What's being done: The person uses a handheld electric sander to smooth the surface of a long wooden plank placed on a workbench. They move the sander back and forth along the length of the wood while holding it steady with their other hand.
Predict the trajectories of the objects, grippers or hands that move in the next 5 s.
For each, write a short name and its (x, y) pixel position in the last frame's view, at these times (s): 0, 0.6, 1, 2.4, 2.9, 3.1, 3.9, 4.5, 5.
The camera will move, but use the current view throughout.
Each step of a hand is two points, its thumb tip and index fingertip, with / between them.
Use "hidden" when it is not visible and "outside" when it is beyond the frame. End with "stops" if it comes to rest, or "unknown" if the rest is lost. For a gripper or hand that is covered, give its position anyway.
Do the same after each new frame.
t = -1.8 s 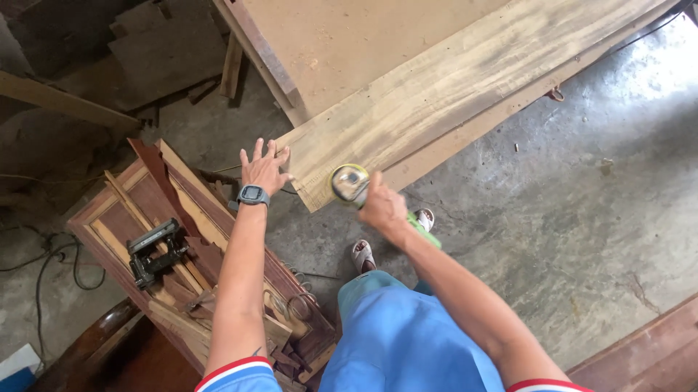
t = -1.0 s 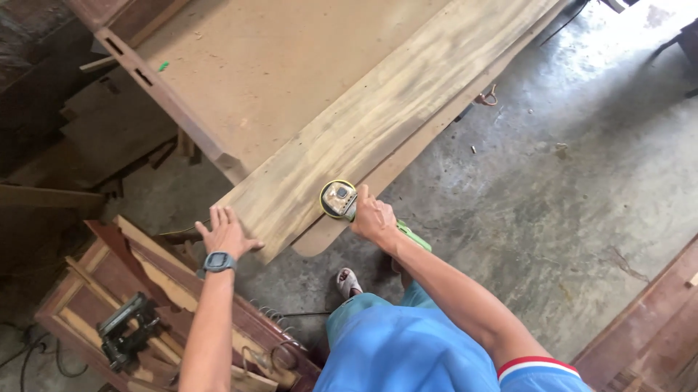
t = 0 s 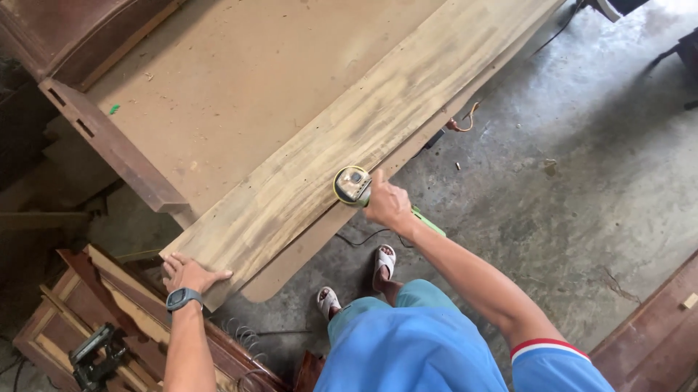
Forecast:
green electric sander with yellow disc: (381, 200) (432, 157) (388, 191) (329, 229) (416, 149) (459, 114) (445, 107) (538, 49) (458, 110)
long pale wooden plank: (376, 131) (378, 128) (382, 114) (377, 117) (389, 120) (389, 117) (411, 97) (412, 92) (405, 102)
left hand: (233, 273)/(174, 254) (235, 275)/(176, 255) (235, 274)/(176, 255) (232, 273)/(182, 259) (234, 271)/(179, 256) (233, 273)/(176, 259) (330, 191)/(280, 174) stops
right hand: (365, 210)/(377, 185) (422, 161)/(442, 134) (379, 201)/(390, 174) (320, 238)/(323, 215) (403, 159)/(422, 124) (432, 120)/(473, 85) (432, 117)/(435, 86) (521, 43)/(565, 21) (439, 125)/(458, 99)

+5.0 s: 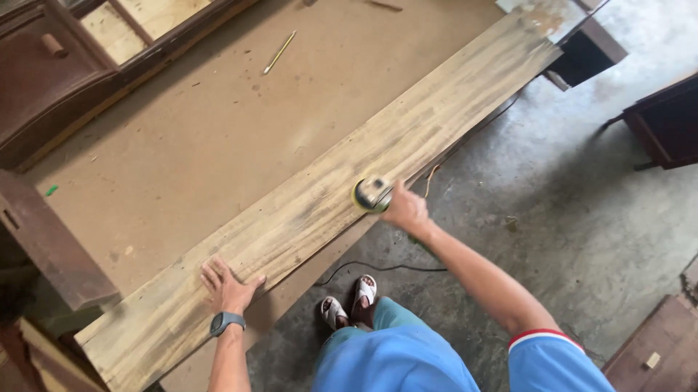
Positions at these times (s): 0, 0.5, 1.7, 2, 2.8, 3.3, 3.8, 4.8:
green electric sander with yellow disc: (395, 205) (461, 145) (551, 89) (556, 68) (532, 87) (551, 51) (525, 61) (373, 204)
long pale wooden plank: (349, 187) (345, 195) (368, 158) (371, 155) (377, 154) (379, 158) (373, 161) (331, 201)
left hand: (264, 276)/(216, 259) (261, 277)/(210, 262) (417, 159)/(406, 119) (428, 158)/(422, 113) (430, 154)/(423, 111) (429, 157)/(422, 115) (428, 157)/(421, 116) (388, 270)/(369, 256)
right hand: (377, 218)/(395, 194) (453, 149)/(473, 119) (535, 87)/(564, 73) (542, 60)/(574, 48) (518, 85)/(542, 71) (536, 47)/(566, 30) (511, 61)/(541, 40) (356, 190)/(361, 184)

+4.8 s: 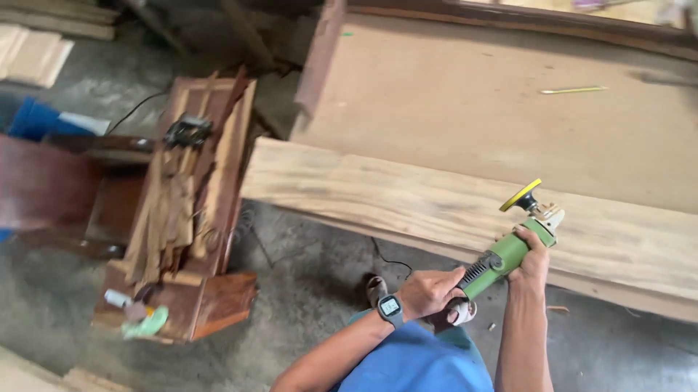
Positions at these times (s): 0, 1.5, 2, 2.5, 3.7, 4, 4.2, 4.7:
green electric sander with yellow disc: (510, 248) (304, 235) (290, 266) (293, 258) (269, 232) (265, 223) (300, 227) (279, 209)
long pale wooden plank: (480, 218) (480, 218) (480, 218) (400, 199) (391, 199) (395, 200) stops
left hand: (464, 294)/(464, 270) (249, 264)/(253, 264) (222, 264)/(224, 267) (260, 164)/(260, 162) (262, 168)/(261, 170) stops
right hand: (510, 226)/(516, 229) (323, 220)/(328, 218) (312, 259)/(324, 262) (279, 247)/(311, 251) (256, 234)/(290, 223) (254, 225)/(271, 216) (285, 229)/(316, 222) (269, 207)/(289, 198)

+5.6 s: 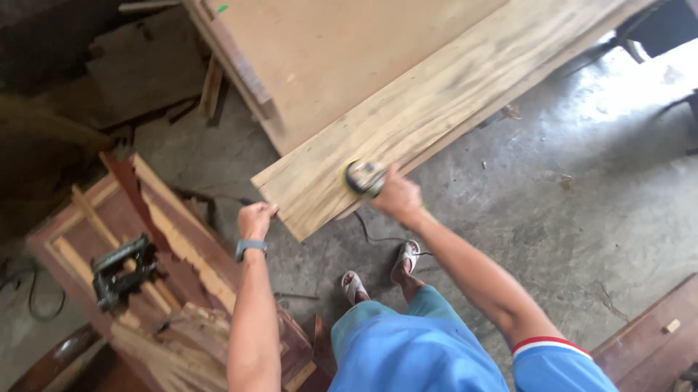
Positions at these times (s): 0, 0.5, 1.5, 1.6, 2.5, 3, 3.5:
green electric sander with yellow disc: (386, 189) (439, 133) (451, 122) (417, 139) (479, 80) (474, 118) (430, 183)
long pale wooden plank: (453, 93) (459, 88) (453, 86) (452, 81) (469, 85) (483, 74) (483, 74)
left hand: (275, 207)/(276, 211) (271, 208)/(270, 212) (270, 212)/(268, 216) (272, 210)/(270, 212) (264, 211)/(259, 215) (460, 193)/(440, 162) (433, 251)/(428, 227)
right hand: (377, 200)/(393, 170) (431, 141)/(449, 109) (438, 129)/(459, 97) (408, 148)/(422, 112) (453, 68)/(504, 47) (468, 99)/(465, 103) (416, 163)/(414, 166)

